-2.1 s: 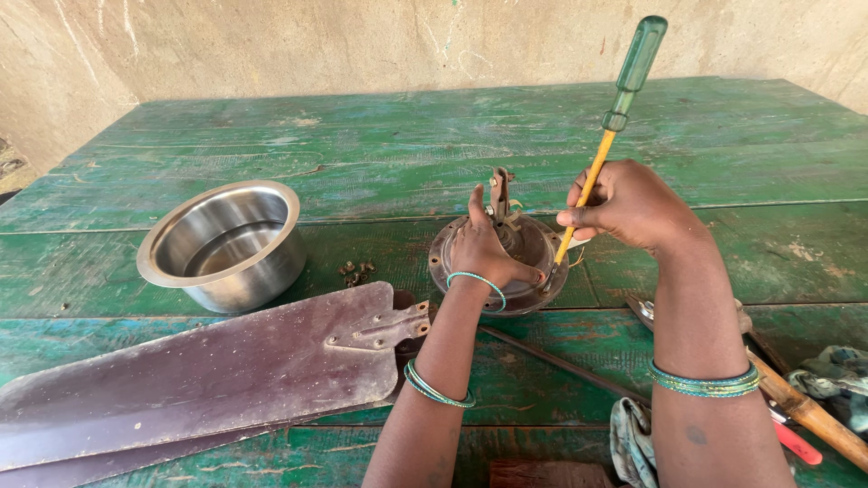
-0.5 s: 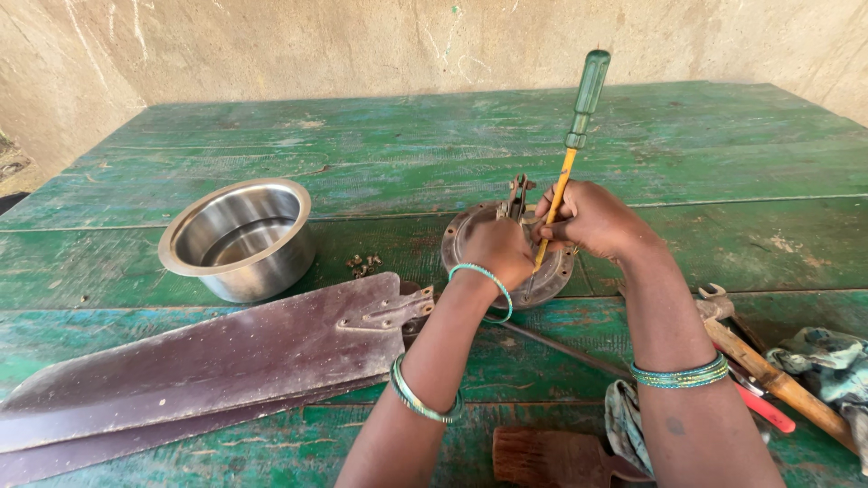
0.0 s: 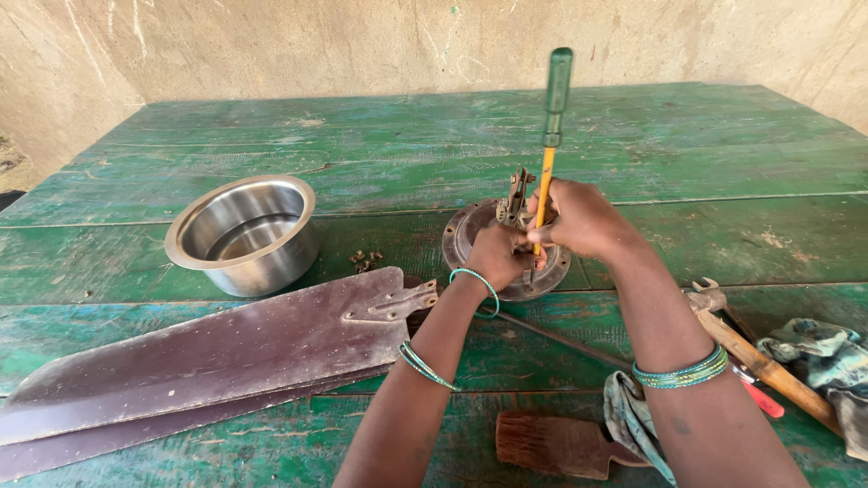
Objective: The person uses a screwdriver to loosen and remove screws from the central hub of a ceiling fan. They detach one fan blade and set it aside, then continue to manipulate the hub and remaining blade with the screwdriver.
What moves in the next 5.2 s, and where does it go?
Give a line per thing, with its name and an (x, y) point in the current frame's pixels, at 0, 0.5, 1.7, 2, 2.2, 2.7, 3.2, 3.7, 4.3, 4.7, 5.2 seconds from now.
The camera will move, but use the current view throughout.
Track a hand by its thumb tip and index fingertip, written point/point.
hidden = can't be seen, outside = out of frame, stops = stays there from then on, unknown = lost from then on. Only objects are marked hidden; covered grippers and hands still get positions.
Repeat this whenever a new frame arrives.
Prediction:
green-handled screwdriver with yellow shaft: (549, 159) (554, 159) (556, 180) (583, 173) (580, 178) (584, 166) (591, 168) (582, 164) (585, 168) (578, 179) (588, 165)
left hand: (536, 263)/(537, 255) (545, 265)/(541, 253) (540, 291)/(555, 263) (556, 273)/(553, 270) (555, 271)/(551, 268) (558, 284)/(535, 270) (549, 277)/(547, 268) (552, 278)/(535, 265) (547, 289)/(535, 271) (541, 284)/(535, 272) (547, 287)/(527, 270)
right hand: (533, 231)/(539, 212) (521, 225)/(548, 215) (542, 246)/(537, 240) (553, 241)/(546, 232) (547, 243)/(561, 226) (550, 230)/(560, 212) (552, 232)/(554, 216) (540, 226)/(562, 216) (552, 231)/(554, 221) (547, 243)/(544, 233) (541, 232)/(560, 215)

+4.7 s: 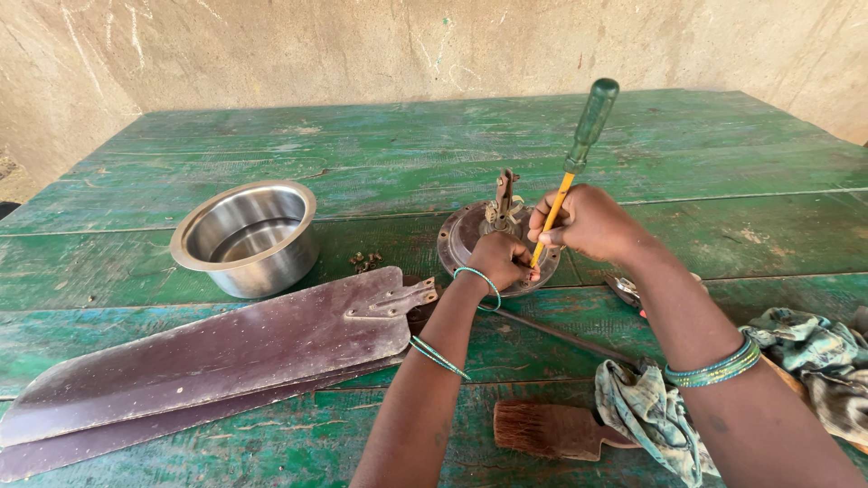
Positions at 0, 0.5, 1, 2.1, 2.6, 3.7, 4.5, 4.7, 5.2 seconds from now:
green-handled screwdriver with yellow shaft: (568, 178) (577, 165) (560, 166) (551, 169) (564, 161) (559, 164) (647, 201) (618, 218) (614, 218)
right hand: (541, 238)/(537, 229) (534, 228)/(552, 212) (533, 230)/(538, 211) (525, 230)/(532, 217) (534, 224)/(542, 212) (532, 222)/(535, 207) (615, 193)/(612, 196) (593, 209)/(595, 211) (579, 213)/(576, 216)

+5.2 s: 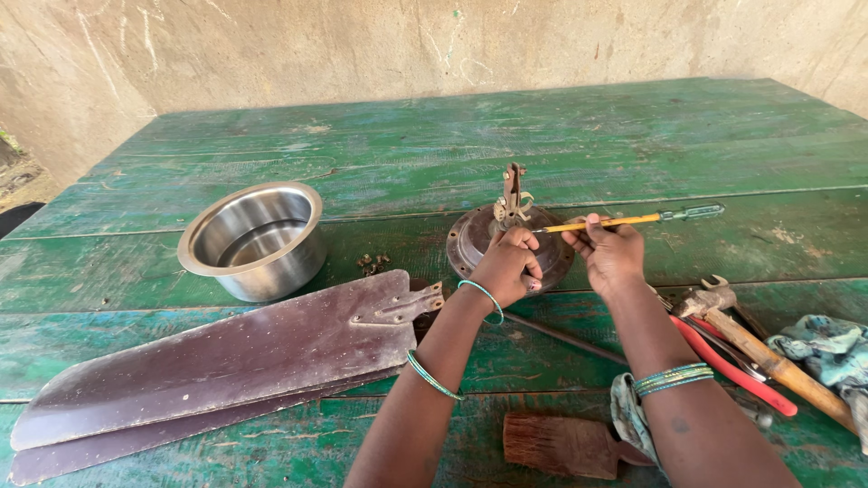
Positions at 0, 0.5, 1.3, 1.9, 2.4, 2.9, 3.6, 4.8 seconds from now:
green-handled screwdriver with yellow shaft: (629, 221) (626, 222) (615, 220) (632, 216) (694, 219) (700, 214) (638, 134) (614, 143)
small metal screw: (529, 282) (526, 262) hidden hidden hidden hidden hidden hidden
left hand: (534, 287)/(536, 280) (537, 263)/(535, 254) (371, 248)/(371, 249) (433, 222)/(417, 205) (549, 265)/(477, 214) (507, 273)/(476, 229) (521, 280)/(473, 213) (526, 281)/(472, 215)
right hand: (591, 216)/(589, 218) (584, 219)/(584, 221) (580, 217)/(577, 221) (595, 211)/(595, 213) (641, 203)/(642, 208) (643, 203)/(650, 203) (595, 198)/(598, 185) (575, 201)/(589, 192)

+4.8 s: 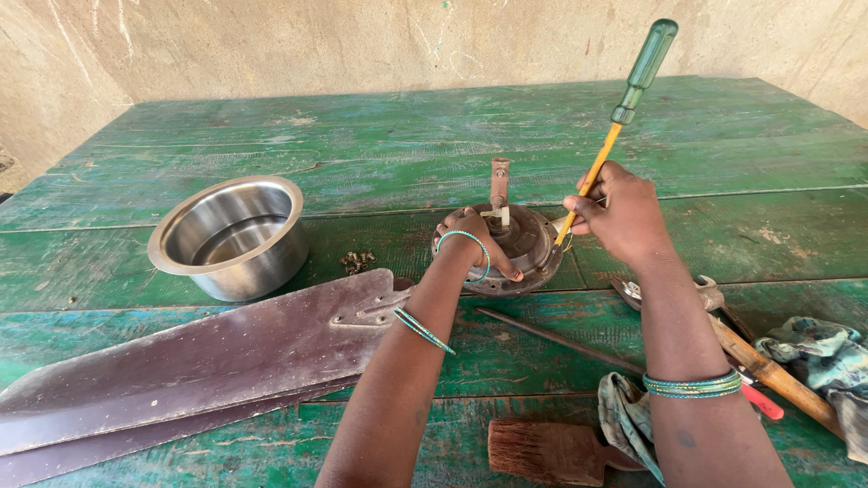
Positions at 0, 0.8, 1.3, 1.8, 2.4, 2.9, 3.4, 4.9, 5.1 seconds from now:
green-handled screwdriver with yellow shaft: (610, 138) (603, 143) (586, 150) (578, 154) (567, 159) (580, 152) (584, 160) (609, 153) (611, 154)
left hand: (517, 281)/(462, 211) (516, 284)/(463, 205) (518, 277)/(469, 210) (600, 190)/(575, 174) (591, 181)/(567, 171) (593, 172)/(579, 166) (590, 181)/(583, 175) (503, 218)/(466, 216) (506, 220)/(471, 217)
right hand: (569, 199)/(584, 190) (567, 204)/(579, 191) (564, 212)/(562, 199) (564, 223)/(557, 212) (551, 235)/(567, 217) (562, 221)/(567, 201) (568, 226)/(579, 217) (565, 222)/(566, 208) (567, 223)/(565, 207)

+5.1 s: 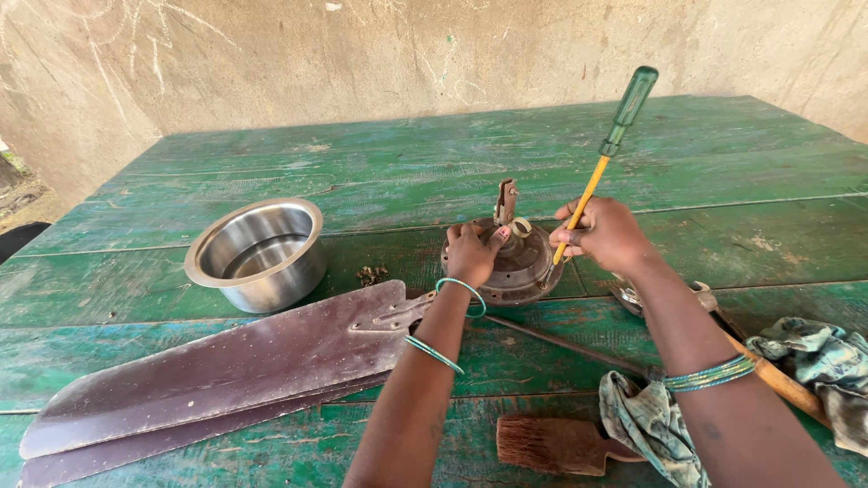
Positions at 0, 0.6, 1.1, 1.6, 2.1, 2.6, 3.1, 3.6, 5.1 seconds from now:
green-handled screwdriver with yellow shaft: (599, 168) (571, 180) (554, 181) (559, 181) (562, 179) (572, 176) (580, 176) (602, 174) (663, 207)
left hand: (508, 232)/(475, 230) (576, 193)/(566, 158) (572, 193)/(558, 190) (569, 201)/(565, 184) (560, 206)/(554, 198) (575, 198)/(559, 195) (571, 228)/(560, 223) (541, 236)/(544, 233) (434, 226)/(439, 225)
right hand: (562, 232)/(560, 218) (548, 253)/(543, 249) (539, 253)/(553, 238) (545, 251)/(553, 240) (558, 252)/(562, 243) (552, 261)/(557, 257) (547, 268)/(549, 266) (546, 270)/(535, 260) (556, 231)/(553, 230)

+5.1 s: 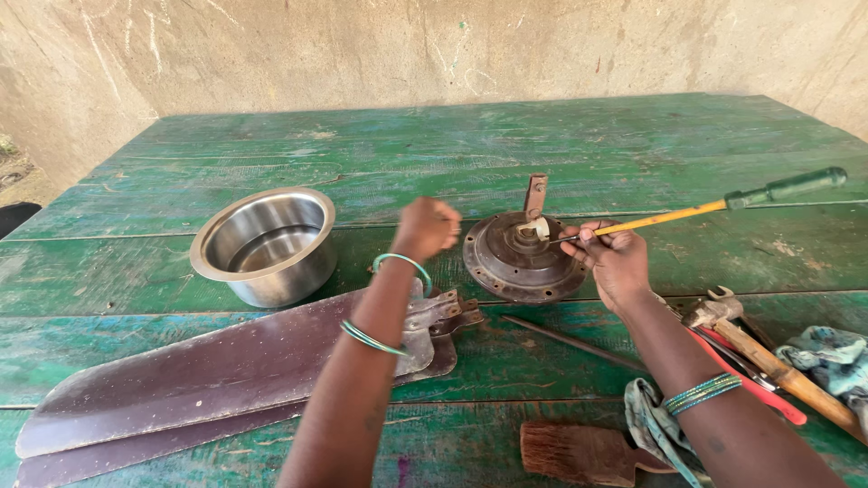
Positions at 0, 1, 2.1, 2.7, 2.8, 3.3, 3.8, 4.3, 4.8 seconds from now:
green-handled screwdriver with yellow shaft: (698, 210) (686, 220) (735, 228) (712, 208) (707, 206) (653, 236) (635, 247) stops
left hand: (452, 221)/(457, 220) (378, 257)/(375, 258) (538, 186)/(525, 181) (520, 190)/(529, 186) (519, 189)/(528, 188) (508, 211)/(513, 197) (506, 209)/(507, 198) (518, 185)/(515, 176) (525, 183)/(520, 177)
right hand: (582, 231)/(579, 230) (577, 233)/(571, 232) (601, 226)/(601, 223) (611, 235)/(615, 241) (612, 239)/(613, 242) (609, 249)/(608, 258) (590, 278)/(590, 288) (596, 264)/(601, 263) (558, 174)/(550, 180)

